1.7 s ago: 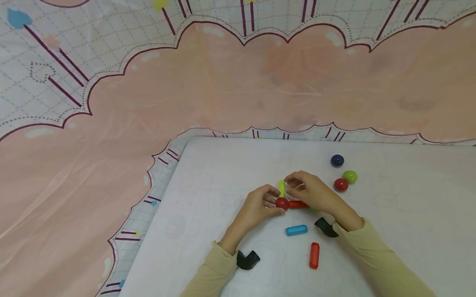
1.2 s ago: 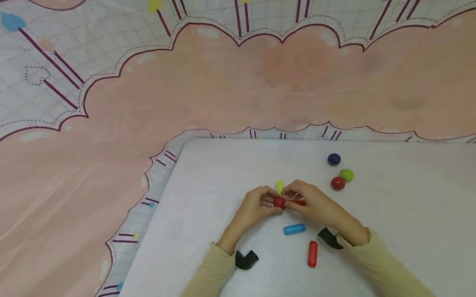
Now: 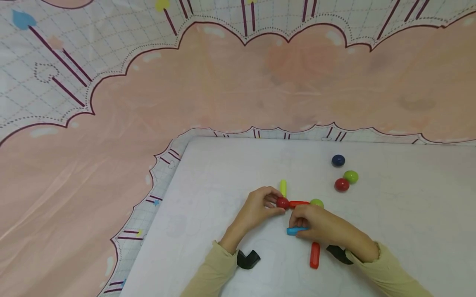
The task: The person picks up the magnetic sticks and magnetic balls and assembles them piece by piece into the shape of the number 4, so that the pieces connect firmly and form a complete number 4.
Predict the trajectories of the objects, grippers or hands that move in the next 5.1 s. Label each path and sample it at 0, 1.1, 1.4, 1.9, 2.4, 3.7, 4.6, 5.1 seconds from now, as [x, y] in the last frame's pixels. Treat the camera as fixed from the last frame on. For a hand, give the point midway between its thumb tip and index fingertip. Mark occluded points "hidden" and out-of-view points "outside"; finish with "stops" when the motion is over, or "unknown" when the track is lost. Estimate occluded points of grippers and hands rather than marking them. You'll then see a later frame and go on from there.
blue magnetic stick: [297, 231] [298, 232] [300, 232] [303, 219] [310, 202] [315, 187] stops
right hand: [285, 232] [285, 235] [287, 234] [292, 221] [301, 205] [307, 184] stops

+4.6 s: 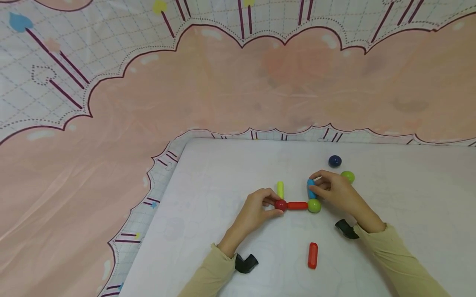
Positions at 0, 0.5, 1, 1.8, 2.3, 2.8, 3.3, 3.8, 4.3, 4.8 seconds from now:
right hand: [304, 184] [305, 186] [304, 186] [305, 187] [306, 185] [312, 181] [320, 182] [325, 183] [327, 186] [326, 188]

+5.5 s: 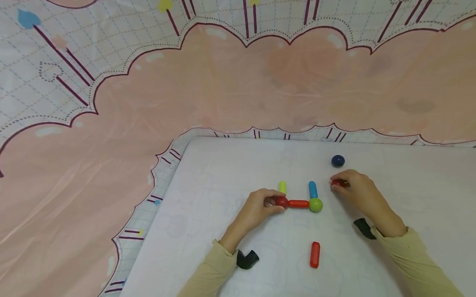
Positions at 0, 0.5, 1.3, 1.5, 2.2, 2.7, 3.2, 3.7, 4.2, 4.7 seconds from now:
red magnetic ball: [338, 184] [336, 184] [324, 175] [320, 176] [306, 174] [298, 172] [292, 171] [287, 171] stops
right hand: [326, 185] [325, 185] [314, 178] [309, 177] [296, 173] [289, 171] [282, 169] [279, 169] [275, 170] [275, 172]

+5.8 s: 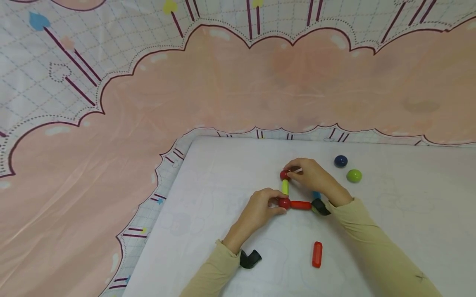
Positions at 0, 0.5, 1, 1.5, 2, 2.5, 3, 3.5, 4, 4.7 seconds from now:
green magnetic ball: [354, 176] [354, 176] [354, 176] [354, 176] [354, 176] [354, 176] [353, 176] [351, 176] [350, 175] [333, 170]
left hand: [283, 205] [281, 203] [285, 199] [296, 201] [306, 203] [314, 205] [316, 206] stops
right hand: [281, 173] [289, 172] [299, 170] [311, 171] [325, 172] [337, 172] [341, 174] [339, 175] [338, 174] [322, 169]

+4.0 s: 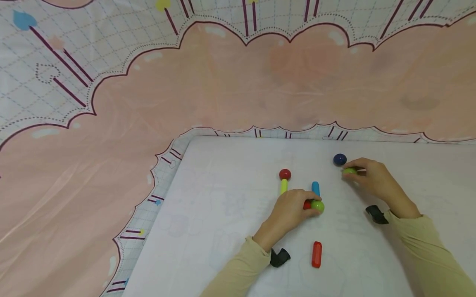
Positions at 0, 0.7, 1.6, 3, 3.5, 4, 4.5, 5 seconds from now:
green magnetic ball: [350, 173] [333, 169] [317, 174] [314, 176] stops
right hand: [337, 172] [321, 168] [306, 172] [305, 172] [307, 174] [312, 180] [317, 191] [323, 204]

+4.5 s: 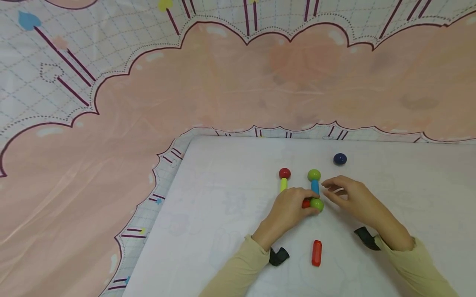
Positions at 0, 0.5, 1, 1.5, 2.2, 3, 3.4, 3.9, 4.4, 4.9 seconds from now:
left hand: [314, 205] [311, 203] [306, 203] stops
right hand: [317, 190] [323, 203] [320, 215] [316, 227] [307, 240] [305, 242] [303, 247] [307, 244] [309, 247] [310, 248]

